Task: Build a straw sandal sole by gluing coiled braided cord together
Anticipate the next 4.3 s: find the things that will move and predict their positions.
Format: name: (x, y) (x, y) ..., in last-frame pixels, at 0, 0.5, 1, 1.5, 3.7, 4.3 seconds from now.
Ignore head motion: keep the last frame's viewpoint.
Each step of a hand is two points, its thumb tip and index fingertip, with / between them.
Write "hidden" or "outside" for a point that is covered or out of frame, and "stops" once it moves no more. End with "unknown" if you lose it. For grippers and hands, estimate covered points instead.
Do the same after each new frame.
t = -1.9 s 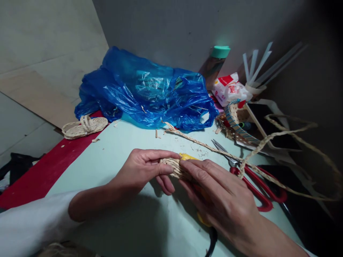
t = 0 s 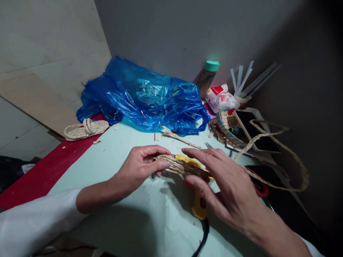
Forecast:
coiled straw sole with trailing braided cord: (182, 167) (183, 168) (186, 183) (164, 138) (176, 167) (183, 191)
yellow hot glue gun: (197, 183) (197, 183) (197, 183) (197, 183) hidden (219, 151)
left hand: (172, 163)/(172, 159) (170, 162)/(176, 156) (175, 168)/(176, 168) (158, 137)/(157, 133) (167, 157)/(167, 157) (175, 175)/(183, 174)
right hand: (188, 175)/(186, 154) (210, 168)/(198, 165) (208, 156)/(201, 150) (216, 169)/(220, 165) unknown

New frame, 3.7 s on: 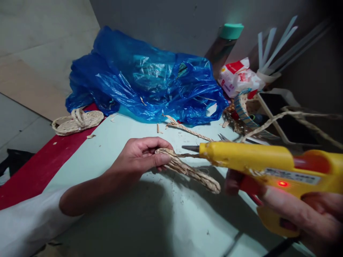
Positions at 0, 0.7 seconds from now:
coiled straw sole with trailing braided cord: (186, 170) (196, 200)
left hand: (175, 157)/(174, 156) (185, 179)/(195, 176)

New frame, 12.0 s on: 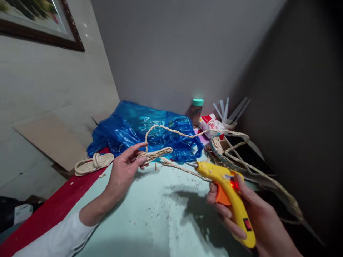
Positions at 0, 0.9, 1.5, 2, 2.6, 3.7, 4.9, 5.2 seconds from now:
coiled straw sole with trailing braided cord: (154, 155) (173, 177) (181, 193) (182, 206) (186, 213) (183, 209) (183, 214) (182, 215)
yellow hot glue gun: (226, 187) (209, 207) (197, 221) stops
left hand: (149, 155)/(148, 145) (162, 175)/(165, 166) (171, 190)/(174, 184) (174, 200)/(178, 195) (176, 205)/(180, 203) (174, 198)/(178, 198) (180, 219)/(183, 211) (181, 216)/(183, 216)

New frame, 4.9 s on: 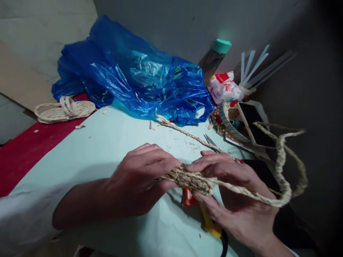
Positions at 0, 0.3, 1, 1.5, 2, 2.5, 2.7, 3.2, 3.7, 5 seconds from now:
coiled straw sole with trailing braided cord: (183, 178) (182, 179) (183, 175) (180, 176) (177, 180) (177, 173) (178, 173) (177, 168) (194, 174) (185, 172)
left hand: (178, 181)/(182, 174) (179, 180)/(181, 178) (177, 178)/(187, 164) (175, 173)/(180, 171) (175, 174)/(179, 179) (174, 166)/(183, 170) (176, 168)/(181, 171) (173, 166)/(183, 170) (169, 185)/(189, 178) (190, 172)/(183, 175)
right hand: (193, 192)/(208, 179) (191, 193)/(202, 181) (192, 186)/(200, 176) (194, 186)/(200, 175) (188, 191)/(194, 180) (191, 185)/(195, 157) (194, 187)/(194, 173) (194, 185)/(195, 144) (208, 176)/(201, 174) (203, 180)/(204, 161)

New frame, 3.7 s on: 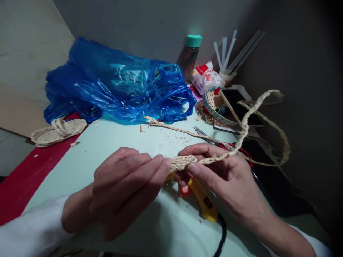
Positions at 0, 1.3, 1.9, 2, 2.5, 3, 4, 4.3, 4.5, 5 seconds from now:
coiled straw sole with trailing braided cord: (174, 164) (167, 164) (174, 165) (176, 165) (180, 165) (178, 159) (172, 159) (172, 162) (176, 167) (181, 165)
left hand: (156, 179)/(171, 169) (171, 163)/(168, 168) (178, 163)/(175, 168) (180, 163)/(176, 170) (185, 157)/(184, 164) (187, 166)/(183, 174) (180, 167)/(169, 177) (179, 166)/(179, 173) (181, 170)/(181, 179) (168, 138)/(184, 155)
right hand: (183, 163)/(180, 163) (184, 168)/(181, 151) (182, 159)/(188, 172) (183, 160)/(191, 172) (188, 155)/(195, 167) (192, 157)/(192, 180) (209, 148)/(218, 176) (197, 162)/(194, 136) (193, 166)/(192, 157) (207, 150)/(200, 144)

